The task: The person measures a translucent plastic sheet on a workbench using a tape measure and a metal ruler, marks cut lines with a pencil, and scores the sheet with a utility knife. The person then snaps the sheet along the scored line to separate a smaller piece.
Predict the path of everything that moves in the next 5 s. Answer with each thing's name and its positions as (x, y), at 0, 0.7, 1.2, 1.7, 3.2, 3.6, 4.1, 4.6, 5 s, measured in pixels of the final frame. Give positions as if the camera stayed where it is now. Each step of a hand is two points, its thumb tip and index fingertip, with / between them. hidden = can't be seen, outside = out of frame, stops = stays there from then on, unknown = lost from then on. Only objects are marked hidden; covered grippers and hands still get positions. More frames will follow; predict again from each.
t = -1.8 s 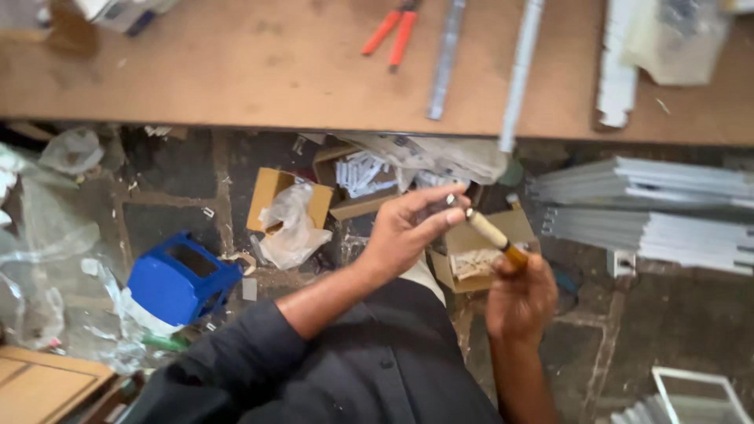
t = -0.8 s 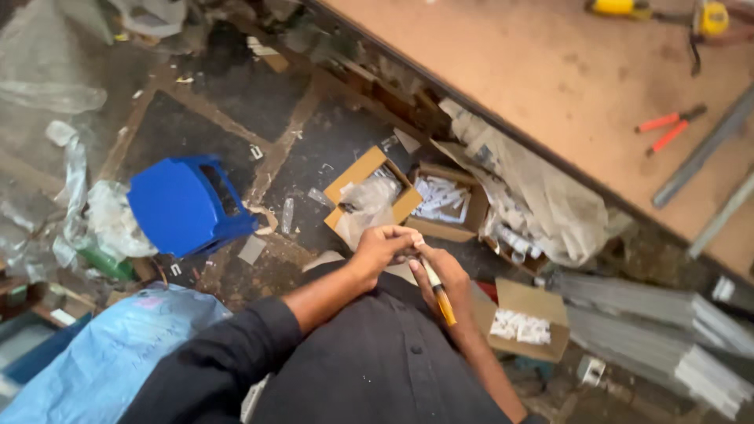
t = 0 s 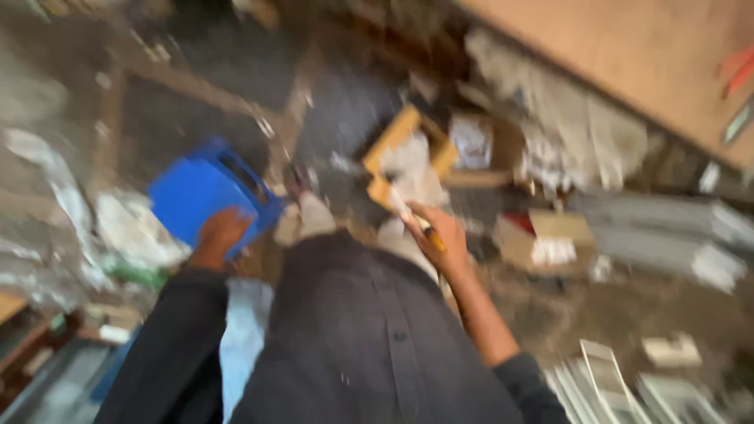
yellow-handled glass cutter: (419, 224) outside outside outside (67, 265) (87, 253) (126, 244) (125, 226) (149, 225)
left hand: (262, 211)/(246, 206) (215, 111)/(209, 99) (124, 123)/(128, 128) outside outside outside outside outside outside
right hand: (405, 218)/(411, 205) outside outside outside (56, 249)/(58, 256) (75, 238)/(79, 244) (113, 234)/(118, 241) (122, 213)/(125, 215) (140, 205)/(143, 209)

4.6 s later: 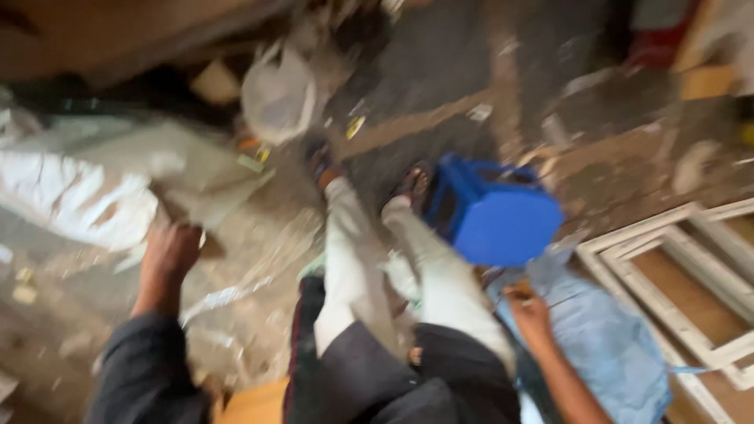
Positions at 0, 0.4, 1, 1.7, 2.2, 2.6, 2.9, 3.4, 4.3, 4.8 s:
yellow-handled glass cutter: (521, 294) (565, 286) outside outside outside outside outside outside outside outside
translucent rectangular sheet: (165, 171) (241, 204) outside outside outside outside outside outside outside outside
left hand: (199, 230)/(199, 231) (274, 241)/(267, 224) outside outside outside outside outside outside outside outside
right hand: (507, 286)/(501, 283) (548, 276)/(538, 274) outside outside outside outside outside outside outside outside

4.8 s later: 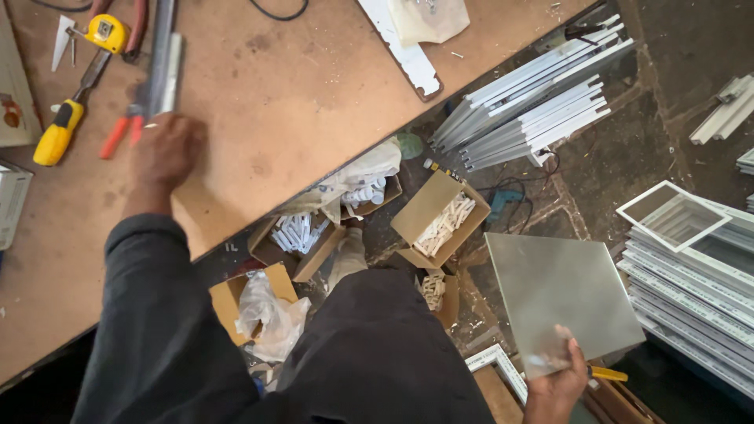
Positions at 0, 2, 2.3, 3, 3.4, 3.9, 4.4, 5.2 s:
yellow-handled glass cutter: (595, 372) hidden hidden (511, 235) (394, 200) (370, 195) (367, 200) (466, 257)
translucent rectangular sheet: (561, 299) (538, 312) (553, 304) (498, 163) (359, 143) (352, 142) (341, 157) (322, 145)
light silver metal ruler: (171, 88) (136, 147) stops
long dark steel ruler: (159, 59) (75, 119) stops
red-handled cutting pliers: (127, 122) (90, 128) stops
left hand: (199, 131)/(195, 128) outside outside (218, 56)/(182, 22) (181, 230)/(231, 214) (263, 204)/(259, 203) (267, 203)/(256, 206) (220, 174)/(202, 164)
right hand: (575, 342)/(565, 330) (560, 357)/(547, 335) (571, 353)/(556, 328) (485, 231)/(477, 216) (377, 199)/(371, 188) (357, 191)/(351, 195) (353, 195)/(353, 201) (465, 242)/(451, 254)

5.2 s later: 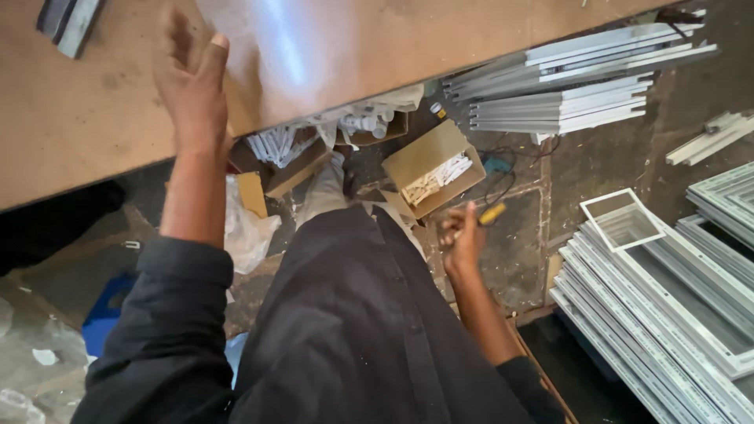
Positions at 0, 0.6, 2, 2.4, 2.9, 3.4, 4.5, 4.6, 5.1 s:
yellow-handled glass cutter: (474, 224) (493, 233) outside outside stops
translucent rectangular sheet: (348, 49) (362, 17) outside stops
yellow tape measure: outside outside outside outside outside outside (446, 208) (463, 209) (497, 117)
left hand: (225, 46)/(199, 24) (270, 221)/(263, 208) (283, 143)/(250, 105) outside outside outside (418, 47)/(416, 29) (440, 19)/outside (293, 58)/(267, 25)
right hand: (470, 206)/(450, 214) (493, 206)/(468, 208) outside (371, 1)/outside (373, 0)/outside (367, 23)/(366, 14) (432, 185)/(425, 180) (444, 186)/(436, 184) (486, 92)/(480, 100)

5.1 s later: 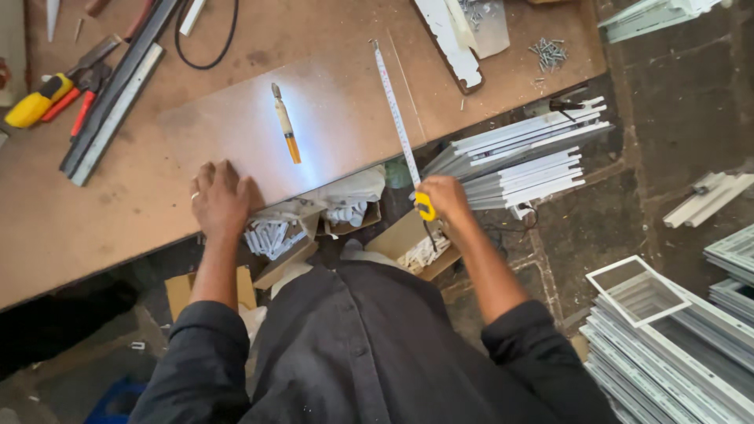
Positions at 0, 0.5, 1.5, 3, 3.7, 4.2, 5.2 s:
yellow tape measure: (424, 206) (423, 195) (424, 188) (349, 224) (266, 252) (268, 252) (282, 233)
left hand: (251, 179)/(230, 159) (245, 187)/(220, 163) (229, 195)/(214, 164) (281, 245)/(279, 236) (206, 359)/(203, 351) (215, 349)/(213, 339) (206, 323)/(203, 313)
right hand: (419, 187)/(417, 194) (418, 175)/(420, 181) (423, 175)/(422, 179) (341, 202)/(339, 209) (265, 229)/(264, 237) (264, 228)/(268, 228) (270, 212)/(276, 214)

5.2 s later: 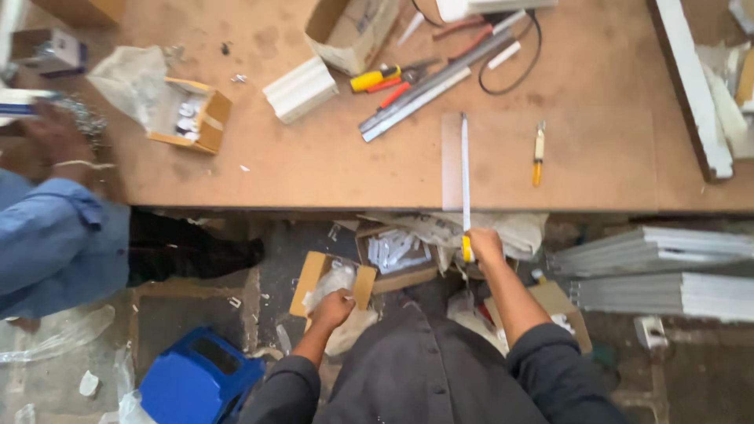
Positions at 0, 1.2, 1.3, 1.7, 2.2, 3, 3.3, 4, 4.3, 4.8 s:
yellow tape measure: (468, 247) (644, 249) (641, 222) (606, 203) (656, 202) (685, 208) (685, 207) (682, 205) (682, 204) (687, 208)
left hand: (355, 299)/(351, 291) (455, 204)/(440, 199) (453, 195)/(438, 189) (437, 195)/(424, 192) (437, 201)/(426, 197) (437, 200)/(425, 201) (438, 201)/(426, 201) (444, 198)/(428, 201) (444, 198)/(429, 201) (438, 206)/(426, 208)
right hand: (462, 227)/(462, 231) (625, 252)/(618, 247) (628, 224)/(624, 218) (591, 206)/(586, 200) (635, 202)/(639, 195) (665, 208)/(664, 201) (667, 205)/(665, 200) (662, 203)/(661, 196) (655, 205)/(658, 197) (668, 208)/(666, 205)

